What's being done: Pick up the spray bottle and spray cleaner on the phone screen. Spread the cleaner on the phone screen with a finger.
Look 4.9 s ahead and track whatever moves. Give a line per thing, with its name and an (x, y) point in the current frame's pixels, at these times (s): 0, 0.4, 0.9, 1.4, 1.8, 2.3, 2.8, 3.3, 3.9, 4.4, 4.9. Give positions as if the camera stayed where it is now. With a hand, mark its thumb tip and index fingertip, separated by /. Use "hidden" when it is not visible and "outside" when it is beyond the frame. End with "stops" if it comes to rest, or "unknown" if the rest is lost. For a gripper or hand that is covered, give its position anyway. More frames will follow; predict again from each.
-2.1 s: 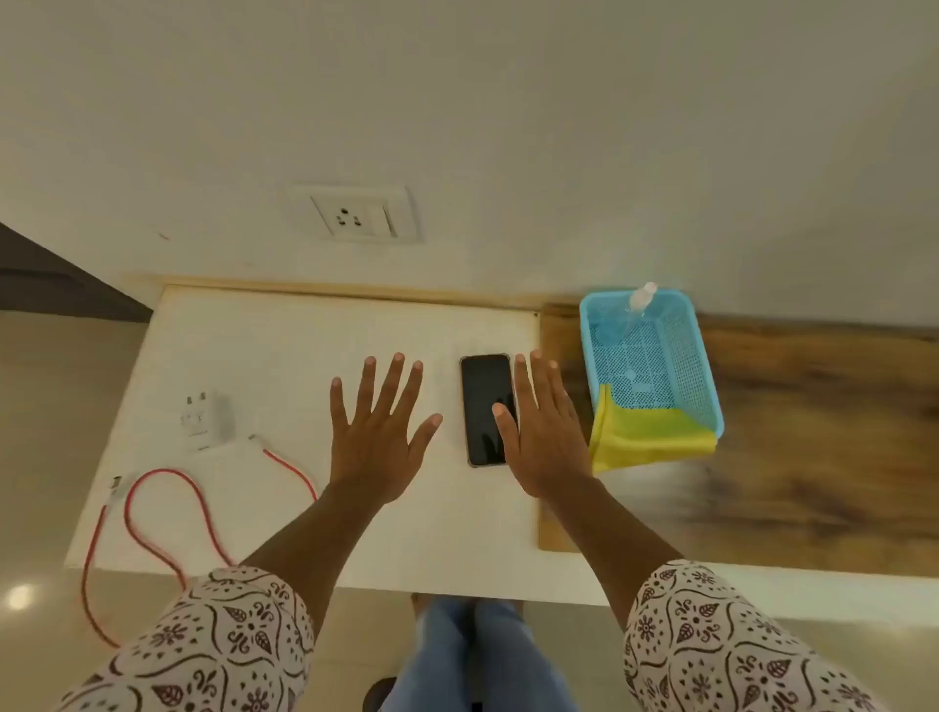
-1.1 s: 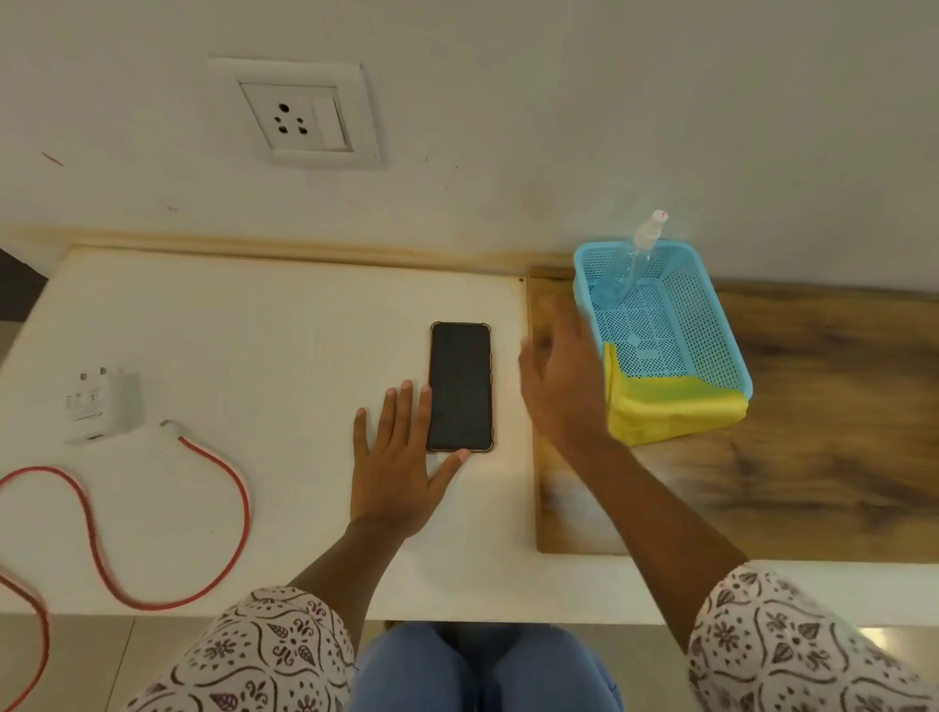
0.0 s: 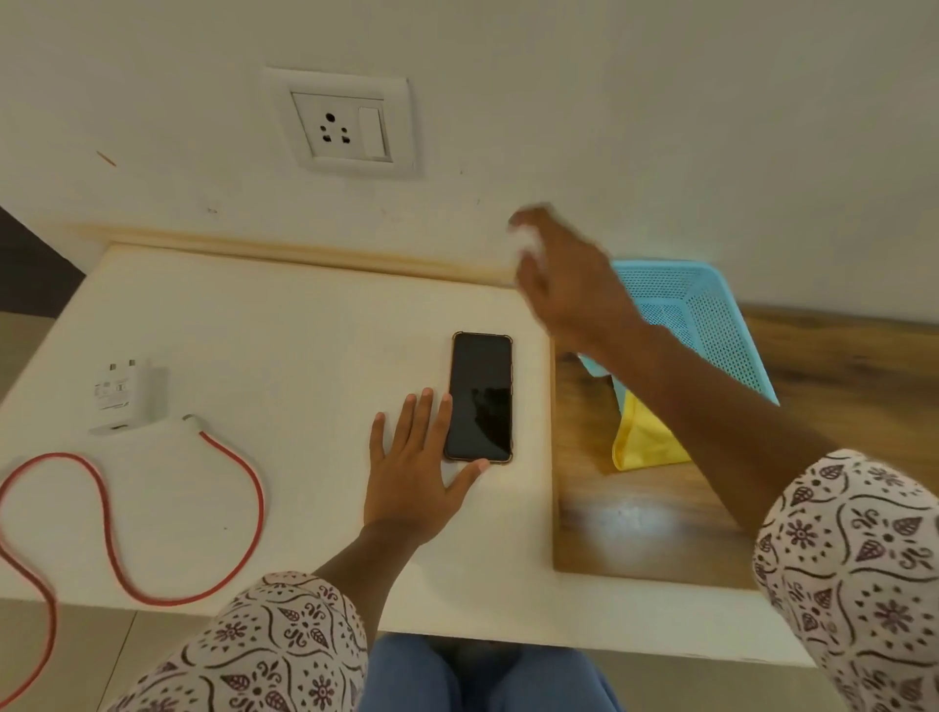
small clear spray bottle: (546, 279) (506, 356) hidden hidden hidden hidden hidden hidden hidden hidden (542, 361)
right hand: (514, 270)/(508, 238) (503, 356)/(481, 332) (506, 331)/(467, 296) (488, 397)/(451, 363) (516, 445)/(478, 415) (523, 356)/(496, 310) (523, 358)/(489, 312) (480, 371)/(453, 331) (489, 453)/(450, 432) (522, 340)/(489, 297) (501, 306)/(490, 278)

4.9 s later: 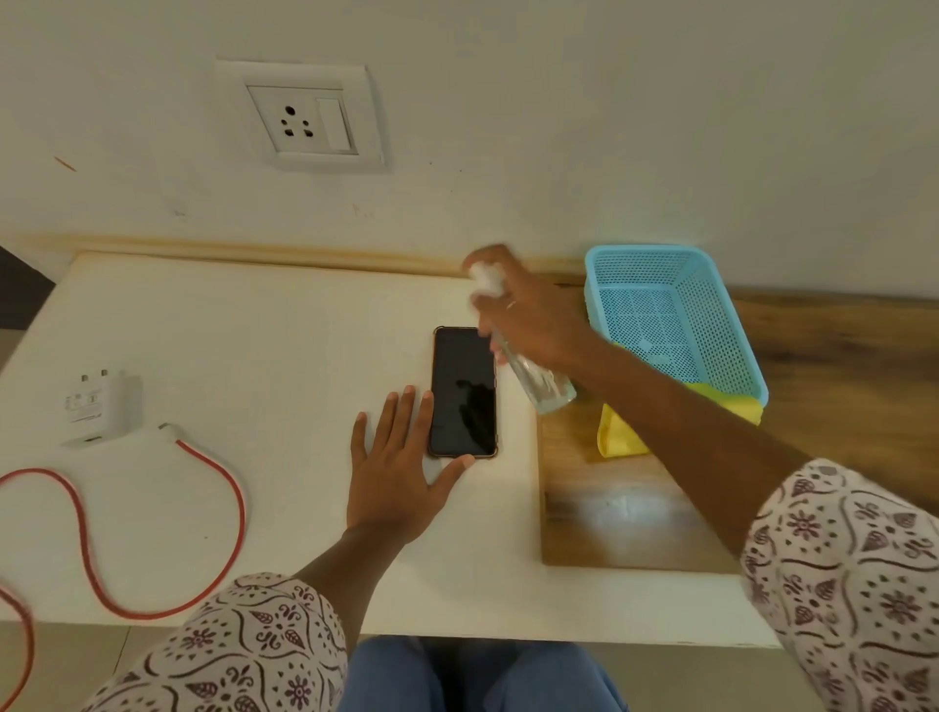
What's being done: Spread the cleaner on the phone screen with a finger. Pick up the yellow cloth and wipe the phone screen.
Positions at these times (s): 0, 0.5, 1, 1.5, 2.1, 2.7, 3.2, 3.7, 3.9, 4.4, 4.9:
small clear spray bottle: (519, 352) (656, 206) (637, 256) stops
yellow cloth: (653, 426) (653, 426) (653, 426) (653, 426) (679, 424) (686, 297) (487, 243) (466, 345) (479, 347) (474, 397) (476, 443)
left hand: (463, 453)/(424, 393) (463, 453)/(425, 394) (463, 453)/(424, 394) (463, 453)/(425, 392) (464, 452)/(425, 394) (464, 454)/(425, 395) (464, 454)/(423, 395) (465, 454)/(425, 398) (459, 457)/(425, 401) (457, 457)/(428, 408) (466, 468)/(426, 413)
right hand: (476, 298)/(463, 269) (660, 189)/(661, 172) (633, 237)/(648, 219) (734, 402)/(730, 393) (674, 419)/(663, 425) (672, 276)/(663, 252) (497, 299)/(479, 263) (473, 392)/(440, 346) (456, 404)/(446, 349) (436, 455)/(437, 397) (456, 502)/(441, 448)

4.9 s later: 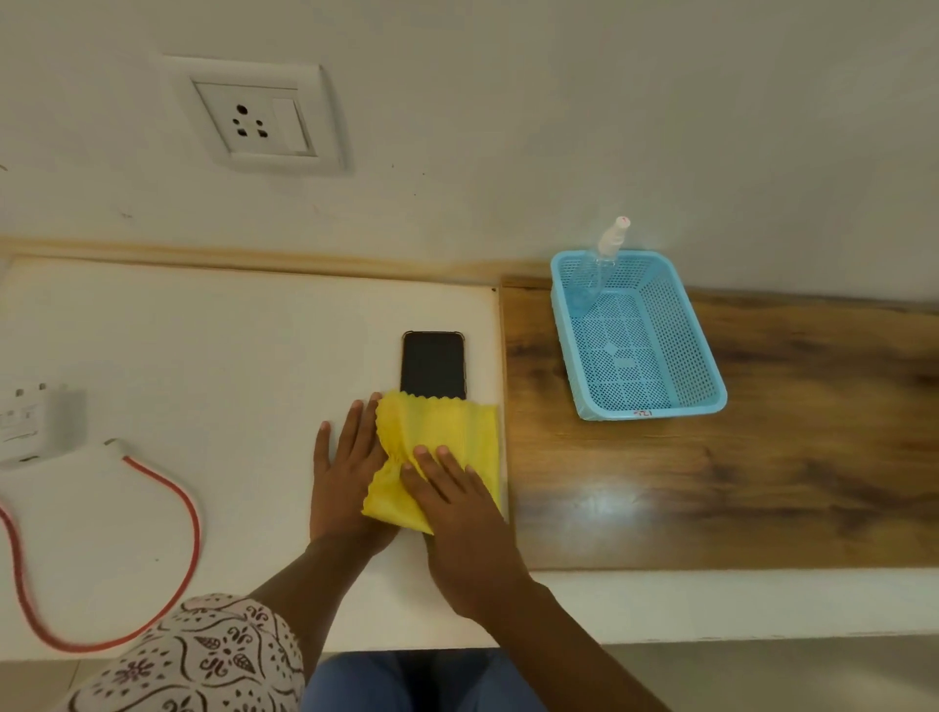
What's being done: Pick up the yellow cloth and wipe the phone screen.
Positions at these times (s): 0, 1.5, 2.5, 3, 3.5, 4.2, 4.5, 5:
yellow cloth: (436, 452) (425, 381) (464, 410) (449, 338) (451, 368) (453, 436) (442, 446) (451, 497)
left hand: (433, 475)/(392, 420) (428, 466)/(398, 427) (432, 460)/(394, 403) (431, 461)/(393, 408) (429, 461)/(391, 412) stops
right hand: (423, 511)/(407, 456) (418, 438)/(409, 377) (478, 407)/(471, 414) (407, 379)/(420, 326) (428, 424)/(420, 360) (431, 527)/(413, 466) (443, 489)/(417, 444) (472, 507)/(430, 477)

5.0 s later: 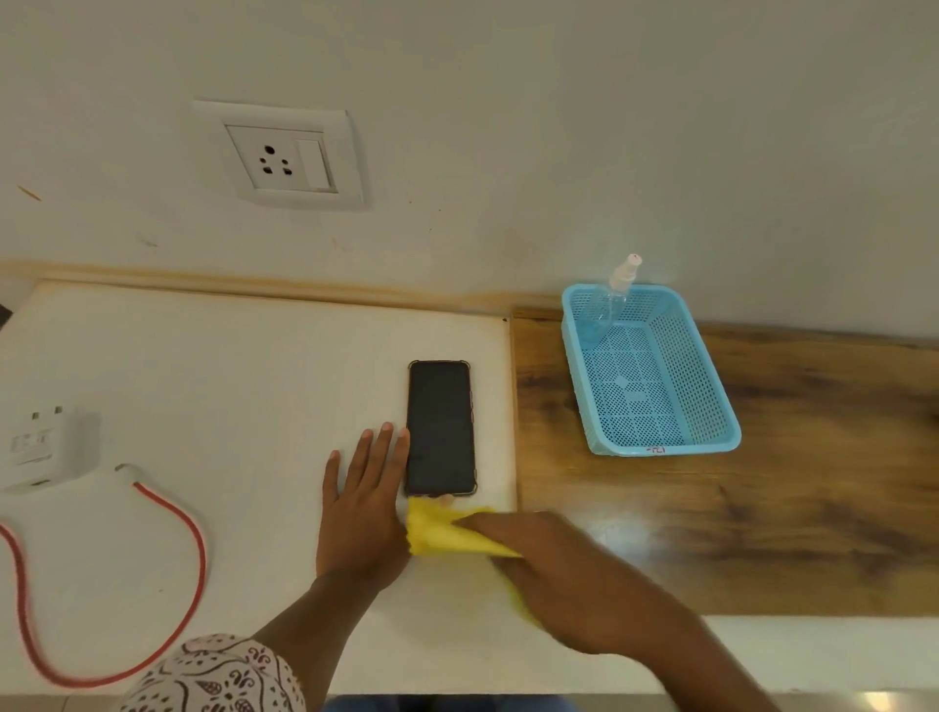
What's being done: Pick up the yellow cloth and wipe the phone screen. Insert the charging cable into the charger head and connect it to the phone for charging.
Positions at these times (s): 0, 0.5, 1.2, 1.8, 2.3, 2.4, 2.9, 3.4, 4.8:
yellow cloth: (462, 534) (659, 369) (635, 446) (633, 440) (634, 456) (645, 459) (676, 501) stops
white charger head: (40, 448) (40, 448) (40, 448) (40, 448) (40, 448) (40, 448) (40, 448) (95, 461) hidden
left hand: (433, 489)/(398, 440) (442, 494)/(399, 432) (442, 494)/(400, 429) (442, 494)/(400, 433) (446, 494)/(402, 431) (418, 475)/(377, 415) (168, 438)/(67, 410) (149, 481)/(117, 448) unknown
right hand: (482, 545)/(440, 512) (714, 362)/(679, 322) (638, 474)/(625, 428) (641, 465)/(631, 449) (643, 477)/(634, 415) (649, 466)/(651, 392) (657, 495)/(650, 446) (631, 509)/(613, 473) (734, 466)/(747, 424)

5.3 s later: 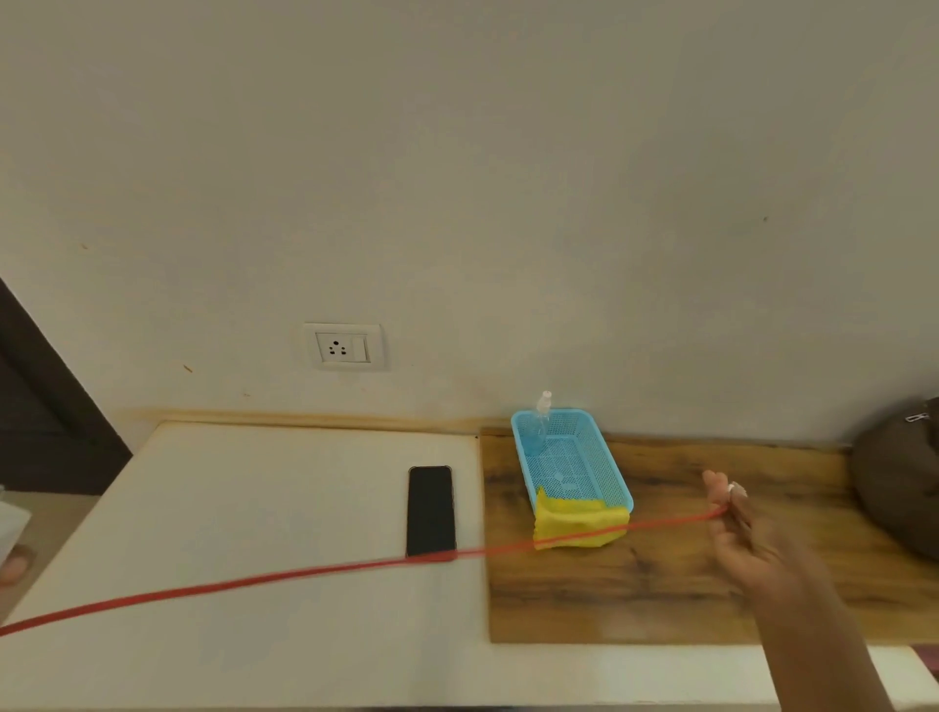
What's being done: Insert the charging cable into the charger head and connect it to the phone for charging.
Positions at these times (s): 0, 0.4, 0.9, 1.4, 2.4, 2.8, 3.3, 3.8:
white charger head: (357, 465) (379, 397) (401, 330) (430, 292) (447, 320) (447, 330) (459, 351) (472, 369)
red charging cable: (404, 531) (367, 521) (430, 380) (457, 554) (487, 591) (484, 637) (461, 593) (466, 600)

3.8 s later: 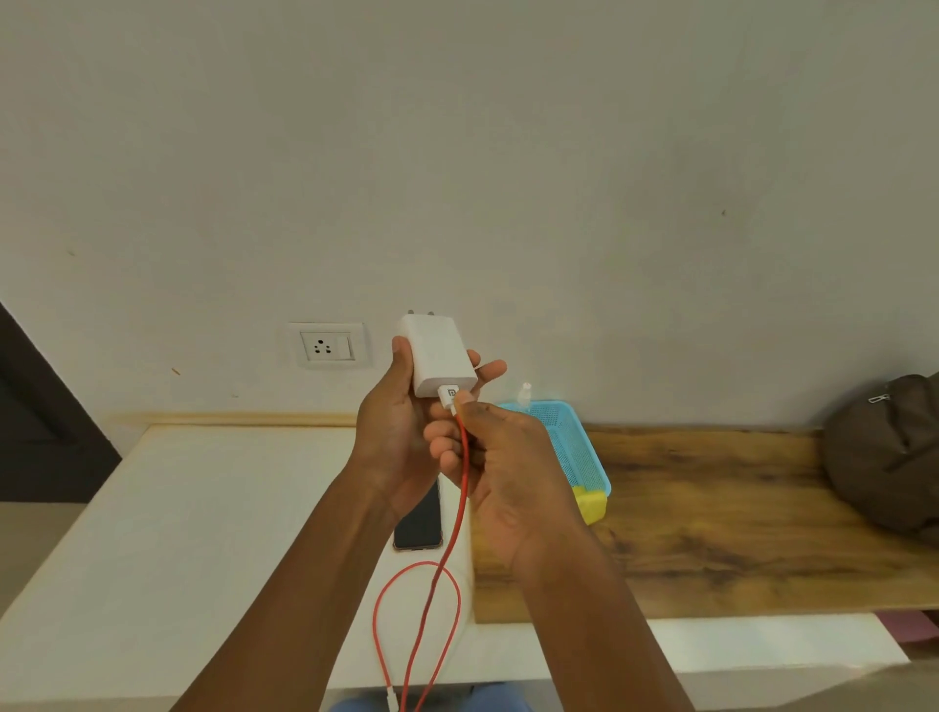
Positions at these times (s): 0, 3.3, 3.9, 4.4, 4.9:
white charger head: (437, 354) (321, 362) stops
red charging cable: (440, 570) (347, 539) (325, 504) (347, 562) (380, 546)
left hand: (401, 340)/(476, 358) (310, 363)/(316, 374) (364, 506)/(377, 524) (414, 526)/(428, 536) (379, 556)/(386, 547)
right hand: (455, 387)/(435, 411) (398, 607)/(391, 603) (430, 537)/(428, 532) (434, 502)/(439, 508) (486, 455)/(483, 455)

